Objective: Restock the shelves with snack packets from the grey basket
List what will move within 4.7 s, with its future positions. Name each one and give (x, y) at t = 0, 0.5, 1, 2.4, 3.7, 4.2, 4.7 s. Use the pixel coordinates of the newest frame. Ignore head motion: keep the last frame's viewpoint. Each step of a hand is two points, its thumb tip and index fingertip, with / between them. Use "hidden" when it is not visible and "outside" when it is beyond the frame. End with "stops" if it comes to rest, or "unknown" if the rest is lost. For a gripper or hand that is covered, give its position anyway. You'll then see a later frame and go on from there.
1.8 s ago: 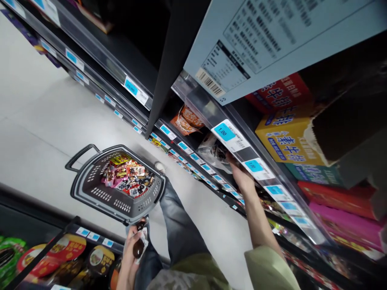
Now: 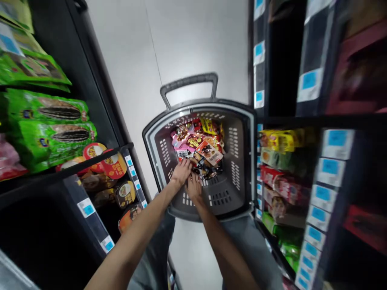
small clear dark-snack packet: hidden hidden hidden (171, 249) outside outside outside
left hand: (188, 168)/(194, 165) (186, 158)/(194, 153) (189, 158)/(193, 156) (167, 271)/(174, 238) outside outside/(216, 284) outside
right hand: (187, 185)/(187, 174) (191, 176)/(189, 170) (188, 181)/(185, 169) outside unknown

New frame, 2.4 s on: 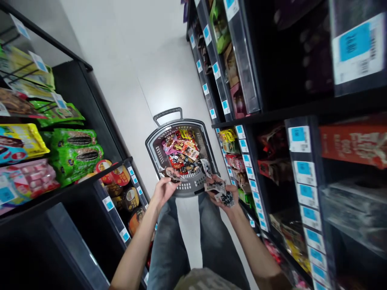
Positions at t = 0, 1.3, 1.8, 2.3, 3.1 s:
bunch of clear packets with dark snacks: (218, 188) outside outside outside outside
small clear dark-snack packet: (172, 175) (192, 196) (191, 193) (195, 195) (264, 221)
left hand: (171, 179)/(173, 173) (195, 200)/(190, 191) (195, 197)/(191, 187) (201, 201)/(196, 193) (282, 231)/(268, 211)
right hand: (227, 187)/(216, 179) outside outside outside outside

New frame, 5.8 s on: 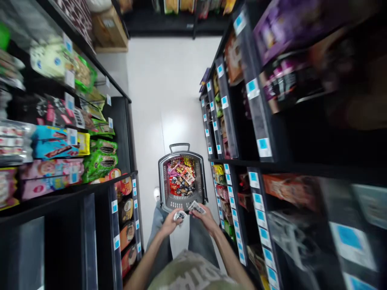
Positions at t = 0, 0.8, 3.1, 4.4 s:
small clear dark-snack packet: (179, 216) (173, 266) hidden hidden
small clear dark-snack packet: (197, 208) outside hidden hidden
left hand: (185, 224)/(183, 216) (181, 280)/(179, 255) (148, 260)/(148, 262) (177, 211)/(178, 207)
right hand: (193, 210)/(192, 205) outside unknown

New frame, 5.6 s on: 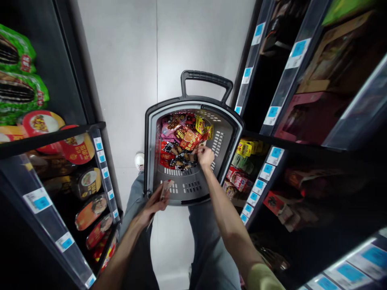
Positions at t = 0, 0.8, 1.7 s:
beige and red snack packets: hidden (176, 204) (160, 205)
right hand: (200, 150)/(199, 149) (180, 206)/(179, 191) (209, 133)/(209, 134)

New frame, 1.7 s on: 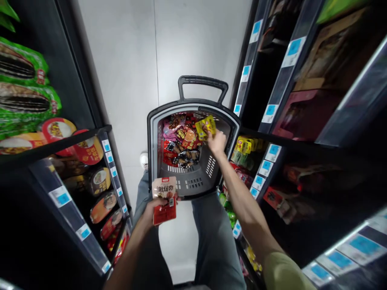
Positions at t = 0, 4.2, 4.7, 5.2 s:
beige and red snack packets: (164, 200) (192, 199) (193, 197) (199, 200)
yellow snack packet: (206, 127) (247, 146) (249, 145) (245, 142)
left hand: (168, 201)/(175, 189) (207, 206)/(202, 193) (204, 206)/(201, 194) (236, 237)/(227, 216)
right hand: (208, 133)/(209, 133) (252, 153)/(251, 148) (250, 151)/(255, 151) (236, 225)/(221, 212)

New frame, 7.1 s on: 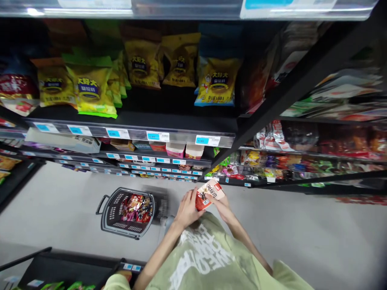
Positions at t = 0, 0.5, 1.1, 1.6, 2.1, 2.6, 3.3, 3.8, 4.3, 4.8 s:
beige and red snack packets: (209, 194) (202, 200) (172, 207) (154, 178) (160, 170) (159, 170) hidden hidden hidden hidden
bunch of black and brown snack packets: hidden hidden hidden hidden hidden hidden (140, 206) (150, 203) (153, 203) (147, 205)
left hand: (204, 211)/(198, 186) (195, 214)/(195, 191) (174, 221)/(165, 205) (159, 252)/(162, 247) (161, 233)/(165, 230) (160, 236)/(163, 231) (149, 226)/(150, 221) (159, 212)/(156, 210) (160, 213)/(160, 210) (163, 211)/(162, 208)
right hand: (206, 194)/(206, 188) (205, 200)/(202, 195) (170, 209)/(173, 204) (153, 179)/(155, 175) (158, 171)/(162, 170) (157, 171)/(160, 168) (145, 213)/(146, 205) (153, 208)/(152, 201) (155, 206)/(156, 202) (152, 206)/(153, 204)

